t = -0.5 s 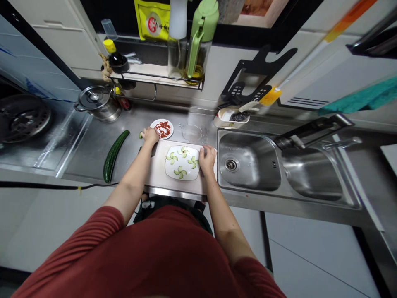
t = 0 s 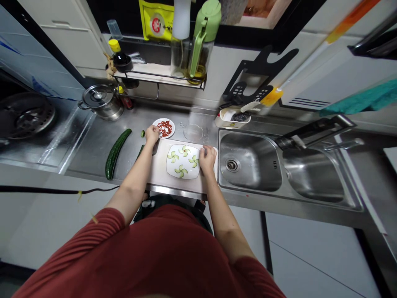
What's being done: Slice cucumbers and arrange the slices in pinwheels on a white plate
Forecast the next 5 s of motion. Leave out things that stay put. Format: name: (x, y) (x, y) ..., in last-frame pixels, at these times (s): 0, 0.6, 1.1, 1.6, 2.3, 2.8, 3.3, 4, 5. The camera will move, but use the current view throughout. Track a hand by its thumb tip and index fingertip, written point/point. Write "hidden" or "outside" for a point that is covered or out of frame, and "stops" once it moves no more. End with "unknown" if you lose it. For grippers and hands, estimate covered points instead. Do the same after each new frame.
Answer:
small red chili piece: (158, 131) (158, 132) (159, 131) (173, 135) (180, 140) (196, 155) hidden hidden hidden
left hand: (157, 131)/(159, 130) (159, 131)/(160, 131) (160, 131)/(160, 131) (173, 135)/(172, 135) (179, 140)/(179, 141) (179, 151)/(180, 150) (187, 162)/(191, 160) (190, 163)/(195, 161) (190, 163)/(194, 161)
right hand: (203, 150)/(202, 147) (203, 151)/(202, 149) (189, 142)/(187, 140) (178, 138)/(176, 134) (183, 142)/(181, 142) (198, 154)/(196, 154) (196, 161)/(195, 160) stops

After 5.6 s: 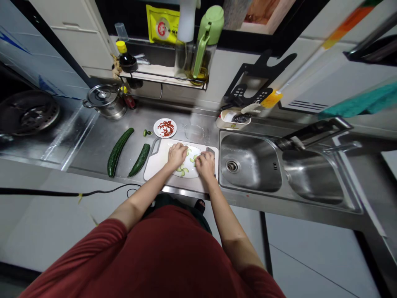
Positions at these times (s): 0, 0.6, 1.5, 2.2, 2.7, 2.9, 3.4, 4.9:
small red chili piece: hidden hidden hidden hidden hidden (173, 132) (179, 138) (184, 160)
left hand: (186, 151)/(188, 148) (169, 135)/(170, 132) (160, 130)/(160, 132) (162, 130)/(162, 131) unknown
right hand: (197, 159)/(196, 160) (198, 159)/(197, 160) (199, 158)/(198, 159) (200, 158)/(199, 159) (198, 157)/(197, 158) (197, 156)/(196, 158) (195, 154)/(193, 156) (186, 164)/(185, 165)

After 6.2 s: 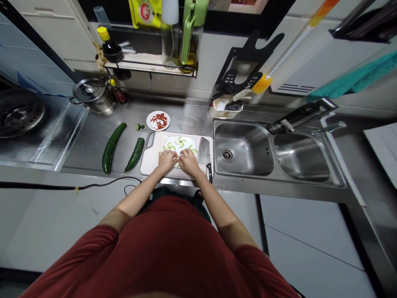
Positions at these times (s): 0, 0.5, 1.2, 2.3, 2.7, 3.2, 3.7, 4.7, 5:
left hand: (177, 159)/(176, 158) (177, 159)/(176, 159) (177, 159)/(176, 158) (159, 130)/(161, 128) (154, 125)/(155, 122) (152, 120)/(152, 118) (154, 117)/(154, 117) stops
right hand: (179, 160)/(178, 160) (180, 159)/(179, 160) (181, 159)/(180, 160) (188, 155)/(188, 155) (191, 154)/(190, 155) (193, 153)/(191, 154) (194, 153)/(192, 154) (194, 154)/(192, 154) (186, 156)/(185, 157)

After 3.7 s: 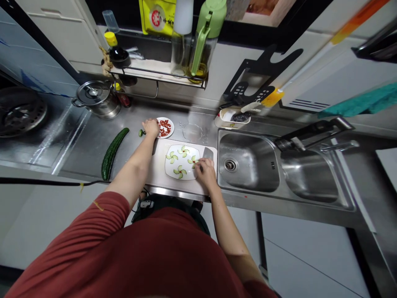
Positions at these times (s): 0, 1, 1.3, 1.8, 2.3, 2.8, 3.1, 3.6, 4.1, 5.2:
small red chili piece: hidden hidden hidden (160, 121) (166, 122) (171, 130) (173, 138) (175, 145) (174, 149) (171, 156)
left hand: (157, 124)/(158, 123) (156, 122)/(157, 123) (158, 122)/(158, 123) (159, 119)/(160, 119) (166, 122)/(166, 121) (173, 133)/(171, 128) (174, 140)/(173, 134) (174, 147)/(177, 140) (171, 150)/(174, 142) (168, 155)/(168, 151)
right hand: (197, 166)/(195, 166) (197, 166)/(195, 166) (189, 169)/(187, 169) (187, 167)/(185, 168) (187, 161)/(184, 163) (186, 150)/(184, 151) (184, 143)/(181, 144) (178, 146)/(176, 147) (177, 150)/(176, 151) (173, 156)/(173, 157)

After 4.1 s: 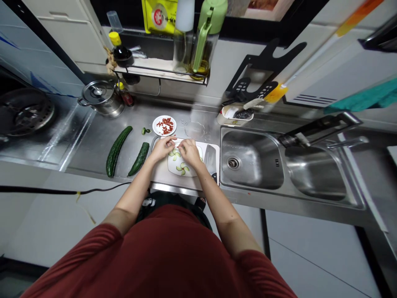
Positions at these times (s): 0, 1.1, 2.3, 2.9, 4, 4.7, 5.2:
small red chili piece: (177, 146) (173, 154) stops
left hand: (174, 147)/(177, 140) (171, 152)/(171, 148) stops

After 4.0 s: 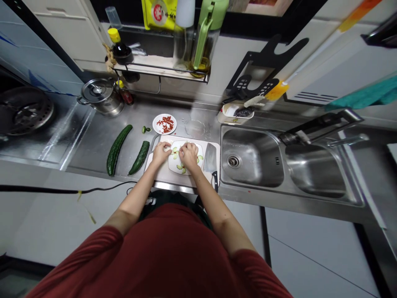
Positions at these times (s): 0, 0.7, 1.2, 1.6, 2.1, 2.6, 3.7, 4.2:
left hand: (170, 151)/(170, 146) (173, 152)/(173, 147) (173, 152)/(173, 147) (171, 151)/(170, 147) (167, 158)/(166, 151) (168, 163)/(167, 156) (172, 164)/(169, 160) (172, 167)/(169, 160)
right hand: (180, 151)/(180, 152) (178, 151)/(177, 152) (177, 151)/(177, 152) (179, 151)/(179, 152) (202, 158)/(201, 157) (200, 171)/(203, 166) stops

